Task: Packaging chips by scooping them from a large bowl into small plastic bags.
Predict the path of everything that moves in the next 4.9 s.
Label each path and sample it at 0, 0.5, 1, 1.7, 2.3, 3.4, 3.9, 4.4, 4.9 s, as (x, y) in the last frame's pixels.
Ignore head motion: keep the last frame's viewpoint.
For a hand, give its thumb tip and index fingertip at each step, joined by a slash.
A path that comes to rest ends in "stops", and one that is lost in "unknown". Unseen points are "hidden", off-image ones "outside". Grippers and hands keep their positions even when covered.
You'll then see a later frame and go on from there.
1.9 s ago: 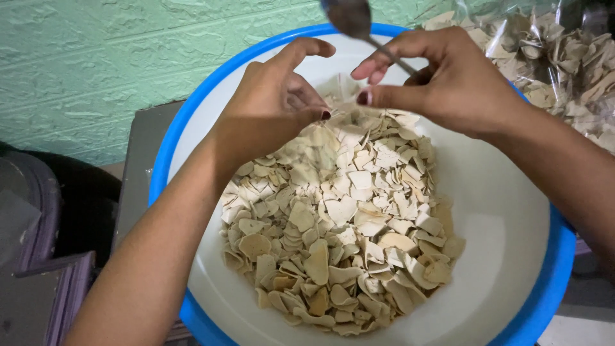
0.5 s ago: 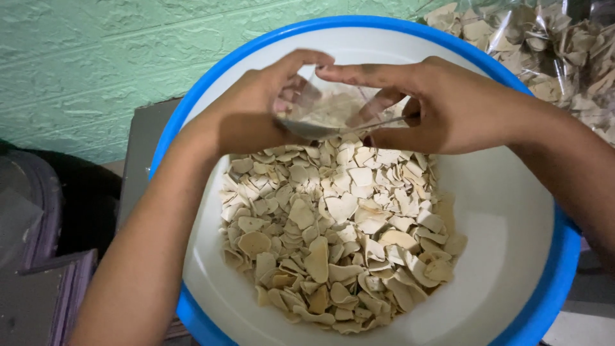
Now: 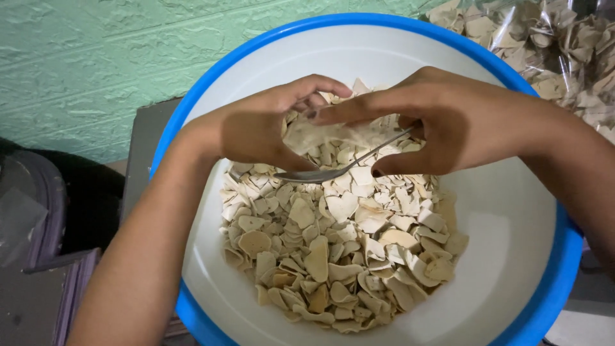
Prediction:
metal spoon: (338, 172) (333, 71) (329, 88) (332, 117) (334, 134) (357, 110) (380, 175) (379, 197) (384, 208)
small clear plastic bag: (329, 133) (330, 115) (328, 114) (336, 104) (330, 110) (314, 91) (325, 98) (329, 106) (333, 110)
left hand: (319, 174)/(351, 95) (345, 156)/(333, 76) (340, 148)/(330, 103) (332, 147)/(325, 94) (330, 154)/(327, 100) (311, 123)/(300, 61) (327, 134)/(321, 78) (332, 145)/(329, 87) (331, 147)/(329, 80)
right hand: (374, 173)/(316, 122) (351, 102)/(348, 107) (358, 107)/(351, 108) (381, 121)/(369, 75) (369, 139)/(330, 98) (401, 88)/(419, 101) (411, 147)/(417, 156) (398, 162)/(418, 174) (396, 175)/(415, 186)

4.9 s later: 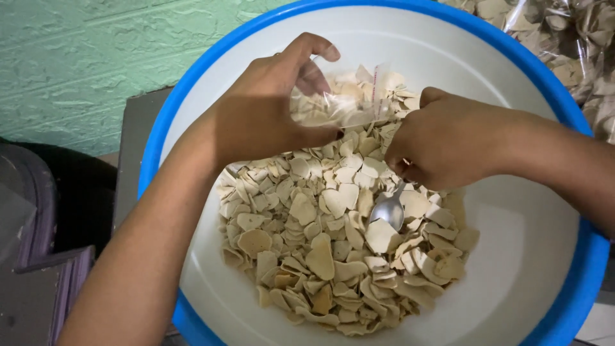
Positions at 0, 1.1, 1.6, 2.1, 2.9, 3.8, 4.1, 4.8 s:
metal spoon: (392, 204) (378, 143) (352, 100) (378, 128) (365, 200) (384, 115) (380, 107) (399, 126)
small clear plastic bag: (338, 98) (316, 131) (319, 131) (318, 124) (326, 128) (320, 140) (329, 139) (325, 152)
left hand: (336, 139)/(335, 64) (305, 175)/(327, 81) (312, 172)/(337, 88) (312, 158)/(316, 107) (325, 163)/(321, 124) (304, 185)/(330, 124) (321, 188)/(340, 117) (312, 159)/(312, 148)
right hand: (404, 168)/(425, 180) (406, 94)/(447, 113) (399, 76)/(411, 75) (427, 95)/(439, 110) (380, 182)/(390, 177) (418, 80)/(451, 84) (408, 91)/(424, 84) (437, 95)/(449, 107)

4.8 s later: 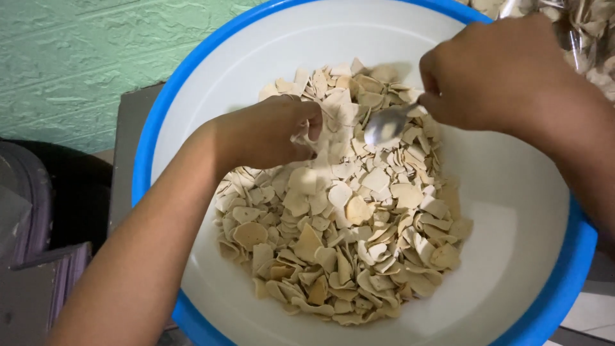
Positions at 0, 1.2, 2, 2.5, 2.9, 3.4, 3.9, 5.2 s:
metal spoon: (395, 119) (341, 177) (363, 186) (386, 76) (375, 105) (362, 139) (348, 180) (377, 103)
small clear plastic bag: (322, 146) (322, 146) (326, 139) (331, 141) (329, 125) (324, 116) (325, 116) (329, 120)
left hand: (309, 153)/(309, 143) (311, 104)/(308, 121) (321, 128)/(327, 131) (328, 131)/(334, 132) (321, 116)/(325, 119) (314, 101)/(318, 105) (314, 98)/(320, 100) (314, 119)/(319, 121)
right hand: (432, 87)/(444, 100) (369, 167)/(378, 176) (379, 150)/(412, 155) (413, 60)/(434, 54) unknown

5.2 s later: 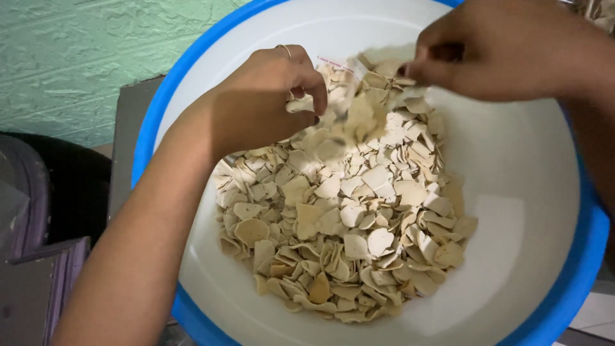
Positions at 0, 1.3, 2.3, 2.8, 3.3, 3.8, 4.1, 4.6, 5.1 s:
metal spoon: (380, 100) (368, 71) (352, 247) (381, 219) (375, 183) (408, 73) (395, 104) (350, 101) (348, 104)
small clear plastic bag: (331, 117) (333, 127) (325, 125) (325, 124) (328, 121) (335, 136) (351, 140) (332, 145) (329, 146)
left hand: (315, 117)/(320, 118) (317, 117)/(322, 120) (309, 113)/(314, 118) (310, 114)/(315, 118) (313, 117)/(320, 121) (326, 136)/(334, 139) (342, 145)/(349, 152) (326, 137)/(334, 145) (315, 135)/(319, 145)
right hand: (406, 71)/(425, 82) (395, 69)/(438, 53) (359, 233)/(372, 206) (364, 242)/(375, 216) (371, 148)/(415, 146) (433, 28)/(468, 45) (412, 63)/(455, 73) (410, 88)/(407, 98) (389, 111)/(388, 114)

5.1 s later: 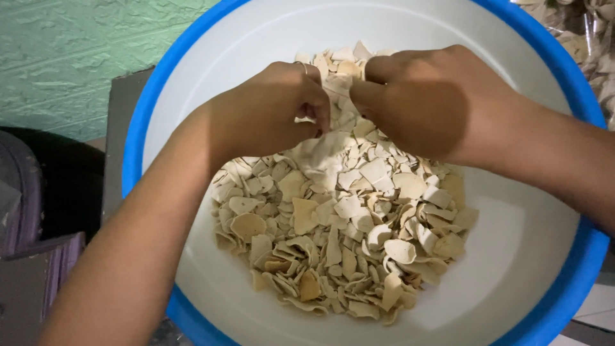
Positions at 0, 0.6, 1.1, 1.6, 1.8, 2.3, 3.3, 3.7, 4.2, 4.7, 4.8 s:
metal spoon: (349, 96) (346, 101) (389, 172) (395, 210) (396, 211) (397, 222) (398, 221) (402, 235) (391, 185) (379, 63) (359, 67)
small clear plastic bag: (329, 139) (327, 137) (339, 130) (337, 127) (338, 128) (333, 136) (329, 139) (328, 140) (330, 134) (332, 127) (333, 126)
left hand: (314, 128)/(319, 138) (305, 118)/(314, 128) (317, 126)/(325, 131) (315, 124)/(321, 124) (314, 122)/(321, 127) (317, 124)/(325, 132) (305, 124)/(330, 134) (304, 125)/(332, 135) (312, 119)/(329, 132) stops
right hand: (391, 104)/(390, 106) (404, 66)/(416, 62) (414, 88)/(431, 128) (377, 172)/(395, 161) (382, 181)/(395, 159) (395, 203)/(406, 178) (397, 237)/(401, 208) (400, 243)/(407, 214) (380, 146)/(427, 145) (420, 48)/(427, 50) (418, 50)/(419, 50)

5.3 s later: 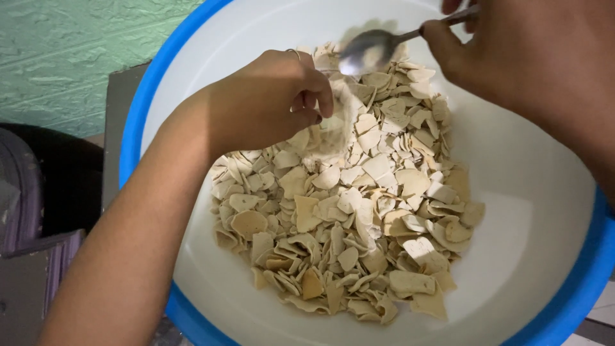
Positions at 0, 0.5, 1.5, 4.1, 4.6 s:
metal spoon: (386, 44) (350, 181) (331, 227) (434, 1) hidden
small clear plastic bag: (329, 121) (328, 120) (328, 118) (343, 85) (381, 40)
left hand: (308, 113)/(324, 121) (301, 99)/(316, 115) (297, 101)/(310, 114) (339, 66)/(342, 72) (351, 56)/(351, 30)
right hand: (432, 48)/(440, 44) (385, 153)/(397, 158) (364, 198)/(386, 207) (396, 11)/(432, 7) unknown

